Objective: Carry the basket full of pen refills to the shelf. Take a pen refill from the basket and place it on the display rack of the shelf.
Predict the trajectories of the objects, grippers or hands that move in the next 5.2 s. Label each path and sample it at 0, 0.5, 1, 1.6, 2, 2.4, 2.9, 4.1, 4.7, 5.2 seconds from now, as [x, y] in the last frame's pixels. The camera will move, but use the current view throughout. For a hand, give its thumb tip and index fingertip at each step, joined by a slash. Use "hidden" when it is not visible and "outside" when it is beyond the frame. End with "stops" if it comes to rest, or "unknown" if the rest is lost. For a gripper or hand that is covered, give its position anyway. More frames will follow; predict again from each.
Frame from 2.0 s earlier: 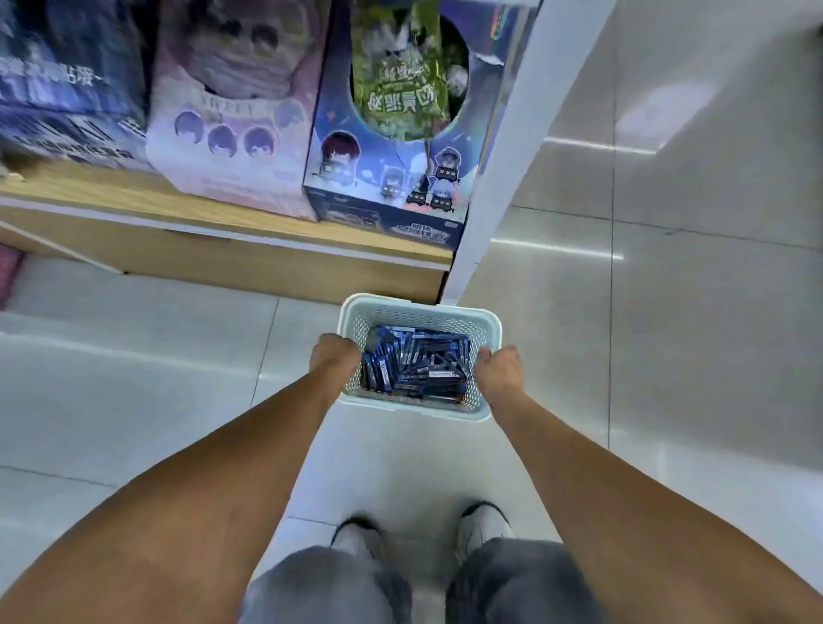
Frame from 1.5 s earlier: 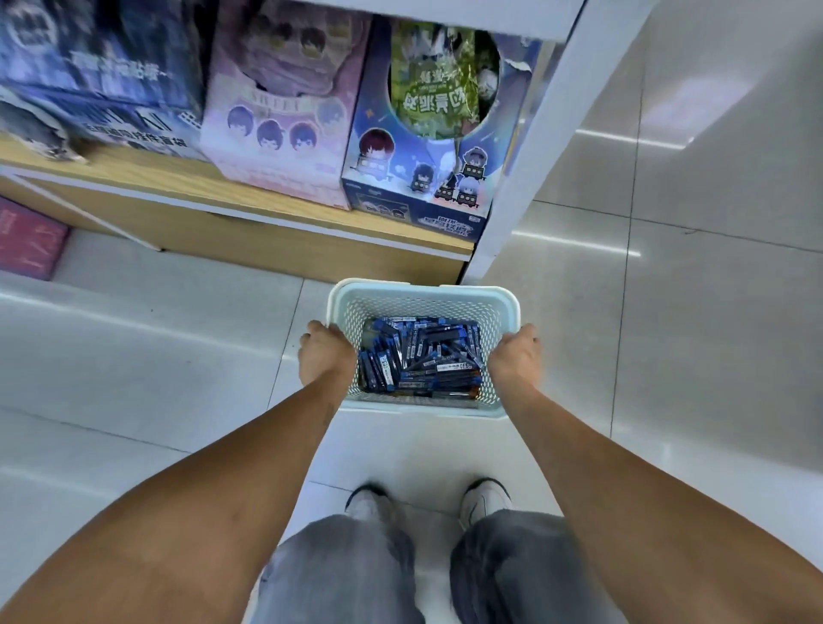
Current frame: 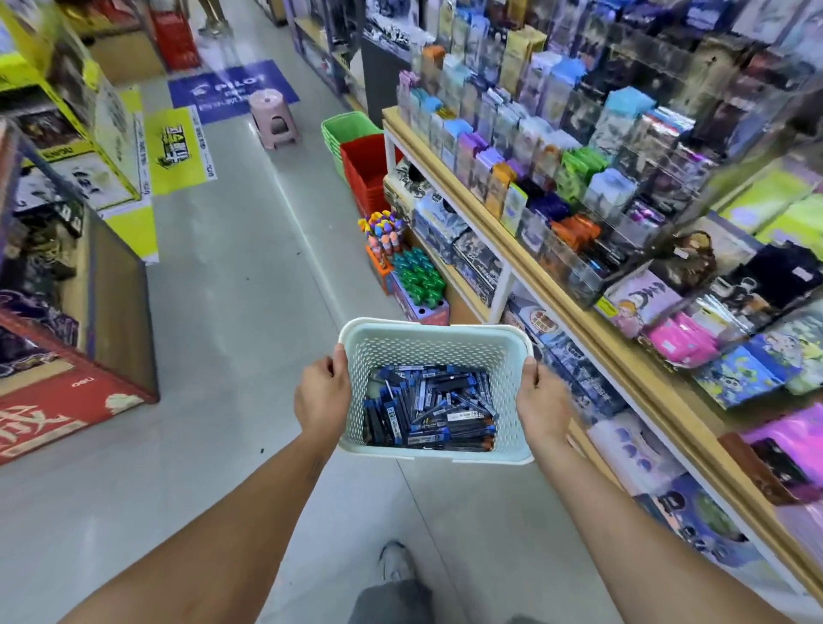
pale green plastic basket: [435, 391] [327, 255] [280, 117] [271, 47] [277, 23] [280, 1] outside [319, 25] [326, 81] [331, 101]
left hand: [335, 346]/[337, 387] [247, 226]/[247, 252] [219, 102]/[222, 124] [235, 33]/[232, 45] [247, 9]/[243, 19] outside outside [321, 12]/[317, 20] [328, 70]/[323, 77] [331, 88]/[328, 96]
right hand: [534, 358]/[523, 388] [396, 218]/[391, 240] [334, 101]/[332, 116] [314, 43]/[310, 53] [313, 21]/[310, 31] [312, 2]/[307, 7] outside/[320, 4] [331, 34]/[329, 40] [338, 88]/[336, 93] [342, 107]/[343, 111]

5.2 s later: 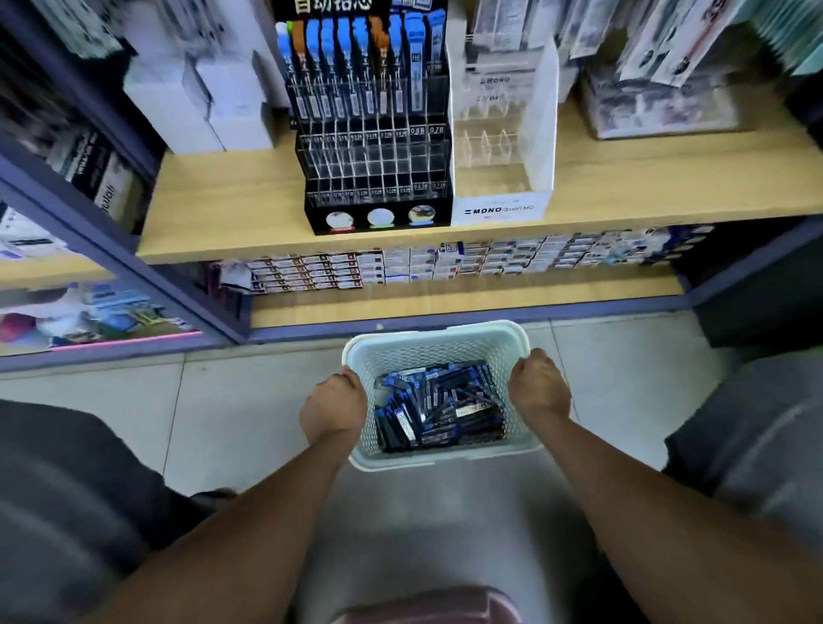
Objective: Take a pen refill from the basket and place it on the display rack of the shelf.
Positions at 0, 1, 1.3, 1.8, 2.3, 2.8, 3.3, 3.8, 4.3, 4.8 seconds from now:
bunch of blue-capped refill cases: hidden hidden hidden hidden [423, 376] [416, 371] [413, 363] [408, 364] [421, 365] [418, 364]
left hand: [344, 365]/[344, 393] [413, 394]/[416, 399] [413, 394]/[413, 396] [431, 389]/[421, 387] [435, 384]/[418, 375] [435, 388]/[418, 380] [428, 369]/[419, 359] [421, 367]/[413, 368] [436, 374]/[436, 369] [436, 369]/[432, 359]
right hand: [525, 360]/[531, 366] [467, 393]/[461, 395] [453, 400]/[454, 393] [438, 389]/[455, 386] [441, 390]/[440, 377] [436, 392]/[433, 378] [434, 378]/[427, 389] [440, 400]/[428, 401] [442, 376]/[421, 371] [436, 372]/[432, 366]

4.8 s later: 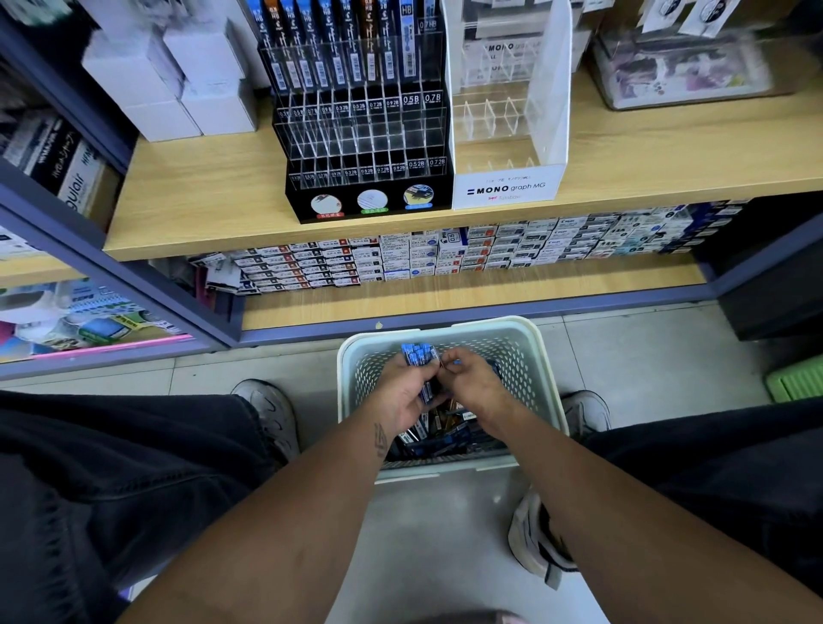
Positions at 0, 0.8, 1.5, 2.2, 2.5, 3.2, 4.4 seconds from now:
bunch of blue-capped refill cases: [420, 364] [420, 359] [340, 139] outside [195, 11] [196, 40] [217, 65]
blue-capped refill case: hidden [448, 341] [403, 100] [321, 25] [286, 21] [261, 32] hidden
left hand: [440, 369]/[435, 358] [448, 361]/[444, 365] [393, 114]/[381, 137] outside [230, 12]/[232, 19] [233, 38]/[237, 43] [258, 62]/[265, 72]
right hand: [440, 372]/[435, 366] [460, 357]/[451, 344] [443, 109]/[433, 91] [341, 6]/outside outside [273, 35]/[264, 38] [280, 35]/[273, 15]

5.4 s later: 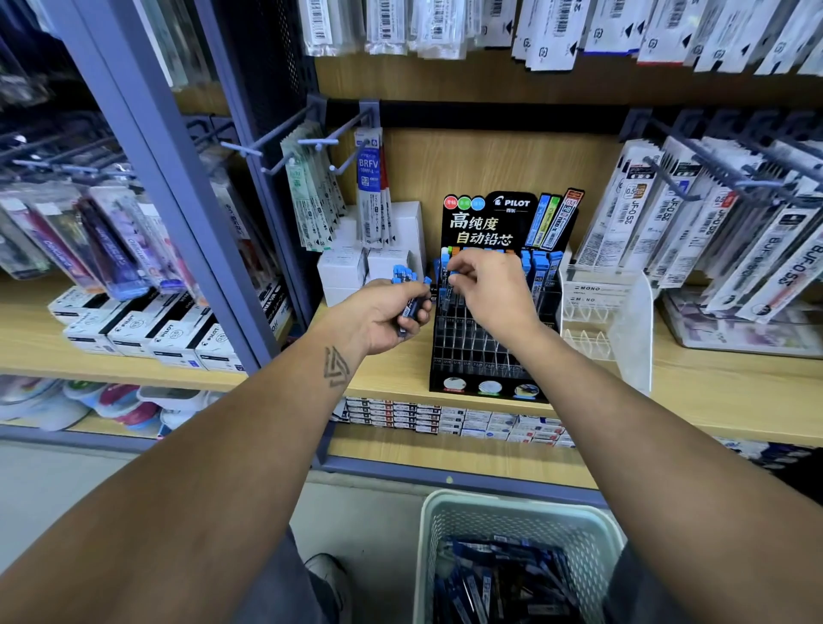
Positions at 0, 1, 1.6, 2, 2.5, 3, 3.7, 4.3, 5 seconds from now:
blue-capped refill case: hidden [435, 303] [437, 300] [446, 292] [445, 283] hidden hidden hidden hidden
blue-capped refill case: hidden hidden hidden hidden hidden hidden [440, 293] [449, 286] [460, 288]
left hand: [427, 295]/[426, 298] [446, 301]/[442, 305] [428, 306]/[432, 308] [415, 301]/[411, 300] [429, 297]/[425, 302] [436, 291]/[439, 300] [415, 287]/[417, 294] [416, 277]/[413, 286] [422, 283]/[422, 292]
right hand: [453, 276]/[448, 267] [452, 282]/[444, 281] [458, 285]/[454, 272] [456, 277]/[454, 271] [452, 279]/[449, 272] [457, 289]/[444, 287] [458, 282]/[457, 270] [459, 272]/[455, 264] [470, 274]/[466, 265]

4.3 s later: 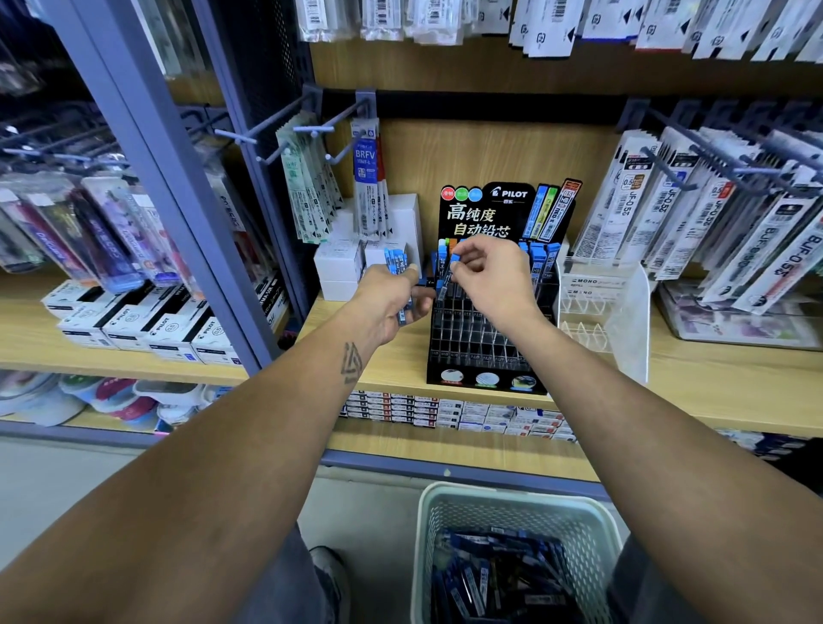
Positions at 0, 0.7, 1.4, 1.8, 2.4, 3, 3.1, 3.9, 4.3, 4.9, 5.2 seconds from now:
bunch of blue-capped refill cases: [397, 275] [403, 280] [424, 279] [424, 285] [414, 285] [415, 288] [417, 289] [404, 287] [415, 289] [418, 293] [421, 292]
left hand: [413, 269]/[411, 278] [419, 275]/[420, 284] [446, 268]/[446, 290] [447, 282]/[452, 293] [430, 292]/[433, 298] [434, 293]/[432, 297] [436, 293]/[433, 298] [432, 284]/[419, 295] [429, 294]/[435, 300] [431, 303]/[437, 302] [441, 298]/[443, 298]
right hand: [457, 263]/[452, 255] [468, 265]/[464, 257] [461, 272]/[444, 268] [459, 262]/[456, 261] [464, 267]/[461, 261] [457, 275]/[450, 268] [455, 282]/[447, 283] [464, 265]/[460, 260] [459, 269]/[454, 263] [456, 282]/[450, 277] [449, 273]/[446, 270]

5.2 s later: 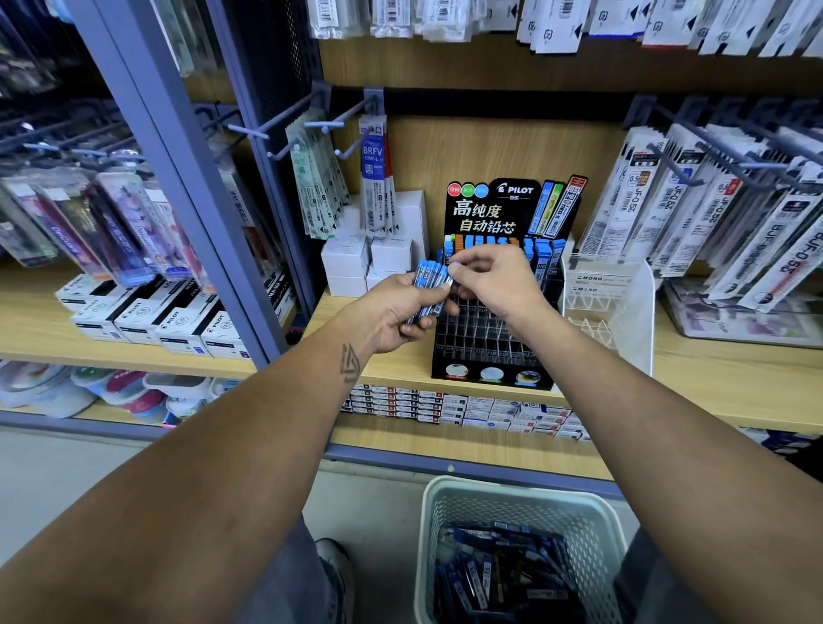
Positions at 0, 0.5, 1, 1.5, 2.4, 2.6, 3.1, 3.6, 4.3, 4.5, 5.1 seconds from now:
blue-capped refill case: [441, 279] [479, 276] [467, 287] hidden hidden hidden hidden hidden hidden hidden hidden
blue-capped refill case: hidden hidden hidden [453, 289] [460, 288] [467, 291] [472, 277] hidden hidden hidden hidden
blue-capped refill case: hidden hidden hidden hidden hidden hidden hidden [452, 288] [454, 296] [468, 282] [465, 284]
left hand: [447, 293]/[448, 293] [437, 293]/[441, 293] [441, 290]/[440, 293] [455, 295]/[462, 300] [446, 303]/[453, 309] [445, 306]/[449, 307] [445, 302]/[442, 298] [452, 302]/[466, 306] [449, 299]/[461, 306] [433, 303]/[443, 303] [439, 292]/[453, 297]
right hand: [455, 269]/[452, 265] [486, 258]/[481, 254] [469, 274]/[469, 273] [470, 273]/[457, 265] [471, 266]/[474, 258] [474, 267]/[474, 262] [477, 263]/[467, 252] [477, 273]/[462, 271] [473, 277]/[472, 266] [485, 263]/[482, 255] [472, 271]/[466, 263]

